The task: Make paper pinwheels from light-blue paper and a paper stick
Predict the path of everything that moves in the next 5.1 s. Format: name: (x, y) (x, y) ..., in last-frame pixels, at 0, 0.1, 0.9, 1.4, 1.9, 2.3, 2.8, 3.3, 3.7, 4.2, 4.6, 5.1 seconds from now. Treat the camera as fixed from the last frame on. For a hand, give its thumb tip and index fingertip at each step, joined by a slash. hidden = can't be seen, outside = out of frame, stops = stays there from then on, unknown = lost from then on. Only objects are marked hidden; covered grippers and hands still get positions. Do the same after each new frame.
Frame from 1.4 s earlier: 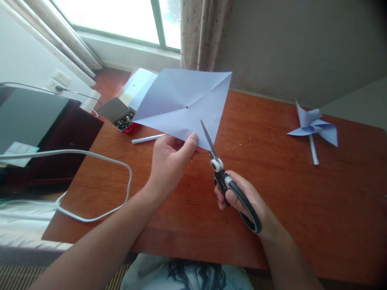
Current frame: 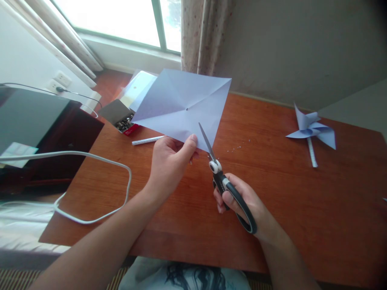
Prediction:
creased light-blue paper square: (187, 109) (186, 108) (187, 109) (187, 108) (187, 108) (187, 108) (187, 108) (186, 110) (186, 121) (201, 117) (201, 119) (203, 119)
left hand: (197, 138)/(197, 150) (197, 138)/(197, 150) (197, 138)/(197, 151) (196, 138)/(196, 150) (196, 138)/(196, 150) (195, 138)/(197, 150) (196, 137)/(196, 150) (196, 138)/(196, 148) (198, 139)/(198, 150) (208, 148)/(207, 160) (211, 151)/(208, 163) (213, 153)/(210, 162)
right hand: (219, 193)/(219, 195) (219, 193)/(219, 194) (219, 193)/(219, 194) (219, 193)/(220, 193) (217, 193)/(221, 194) (215, 195)/(223, 194) (214, 197)/(224, 194) (215, 197)/(224, 195) (222, 194)/(223, 194) (226, 191)/(224, 193) stops

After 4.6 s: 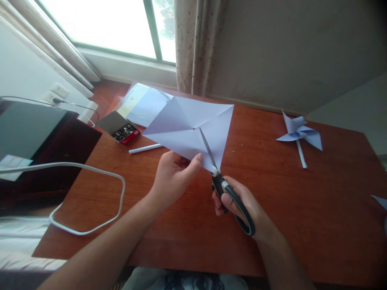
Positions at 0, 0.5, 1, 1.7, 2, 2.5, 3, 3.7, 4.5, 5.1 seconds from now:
left hand: (204, 157)/(201, 169) (206, 159)/(203, 167) (205, 160)/(202, 168) (193, 150)/(195, 152) (194, 148)/(193, 155) (194, 147)/(192, 156) (194, 147)/(190, 157) (193, 147)/(189, 157) (194, 148)/(190, 157) (197, 152)/(191, 165)

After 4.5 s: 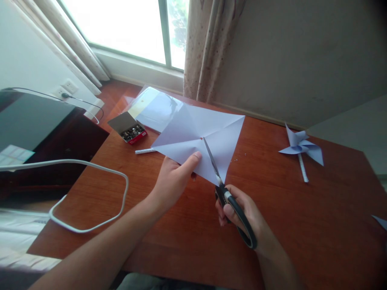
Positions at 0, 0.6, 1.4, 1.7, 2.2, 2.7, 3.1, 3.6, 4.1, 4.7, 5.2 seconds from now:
creased light-blue paper square: (201, 138) (203, 141) (203, 141) (203, 141) (203, 140) (203, 140) (202, 141) (186, 127) (224, 170) (235, 153) (223, 156)
black-and-white scissors: (224, 193) (226, 191) (226, 192) (226, 192) (225, 191) (226, 191) (225, 193) (243, 200) (268, 184) (295, 166) (271, 176)
left hand: (202, 153)/(197, 162) (205, 158)/(198, 170) (204, 157)/(198, 170) (204, 158)/(198, 170) (203, 157)/(197, 169) (203, 158)/(197, 172) (203, 157)/(197, 169) (188, 146)/(188, 152) (214, 183)/(218, 180) (196, 141)/(220, 156) (230, 179)/(224, 183)
right hand: (221, 205)/(221, 206) (221, 203)/(220, 205) (219, 203)/(221, 204) (218, 203)/(221, 205) (216, 203)/(222, 204) (215, 203)/(222, 203) (219, 204)/(220, 204) (246, 227)/(232, 204) unknown

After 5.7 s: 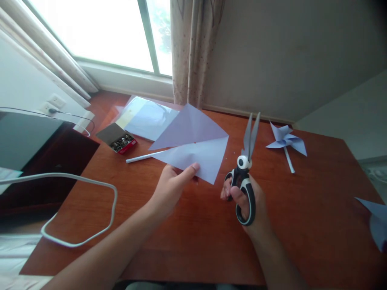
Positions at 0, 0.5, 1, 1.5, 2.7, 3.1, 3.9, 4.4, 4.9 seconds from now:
creased light-blue paper square: (195, 143) (169, 131) (173, 136) (175, 137) stops
black-and-white scissors: (243, 169) (221, 190) (217, 192) (216, 191) stops
left hand: (201, 164)/(198, 172) (178, 148)/(178, 151) (186, 152)/(186, 156) (187, 153)/(188, 157) stops
right hand: (230, 186)/(229, 187) (223, 206)/(219, 202) (216, 208)/(215, 204) (215, 208)/(215, 205) (215, 207)/(215, 203) (215, 207)/(214, 204) (214, 205)/(215, 204) stops

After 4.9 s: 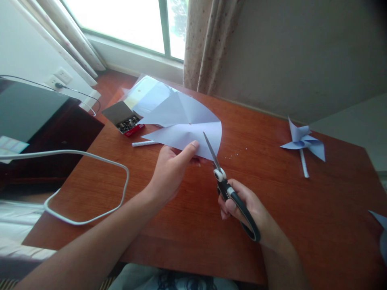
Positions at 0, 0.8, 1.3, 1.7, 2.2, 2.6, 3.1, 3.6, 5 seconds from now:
creased light-blue paper square: (189, 123) (189, 123) (189, 122) (189, 122) (189, 122) (190, 121) (190, 121) (192, 123) (203, 130)
left hand: (202, 143)/(201, 148) (202, 143)/(201, 148) (201, 142)/(200, 148) (202, 142)/(200, 148) (201, 142)/(201, 148) (200, 142)/(200, 148) (201, 143)/(200, 147) (202, 144)/(201, 149) (214, 157)/(211, 170)

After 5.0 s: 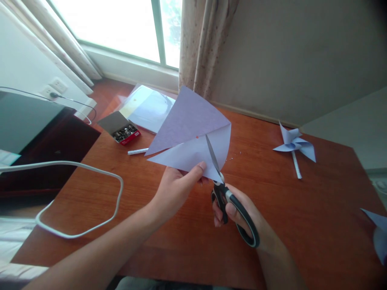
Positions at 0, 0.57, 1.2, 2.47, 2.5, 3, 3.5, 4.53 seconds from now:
creased light-blue paper square: (197, 137) (197, 137) (197, 137) (197, 136) (197, 136) (197, 136) (196, 135) (184, 132)
black-and-white scissors: (223, 189) (223, 189) (223, 189) (223, 188) (223, 188) (223, 188) (223, 188) (261, 190)
left hand: (207, 164)/(205, 176) (206, 163)/(205, 174) (205, 164)/(204, 173) (205, 163)/(203, 174) (205, 163)/(203, 174) (205, 163)/(204, 173) (205, 163)/(203, 174) (187, 154)/(189, 156)
right hand: (224, 205)/(217, 204) (225, 205)/(217, 205) (223, 204)/(219, 206) (219, 203)/(220, 206) (220, 203)/(221, 206) (218, 204)/(222, 205) (216, 204)/(222, 205) (260, 214)/(249, 199)

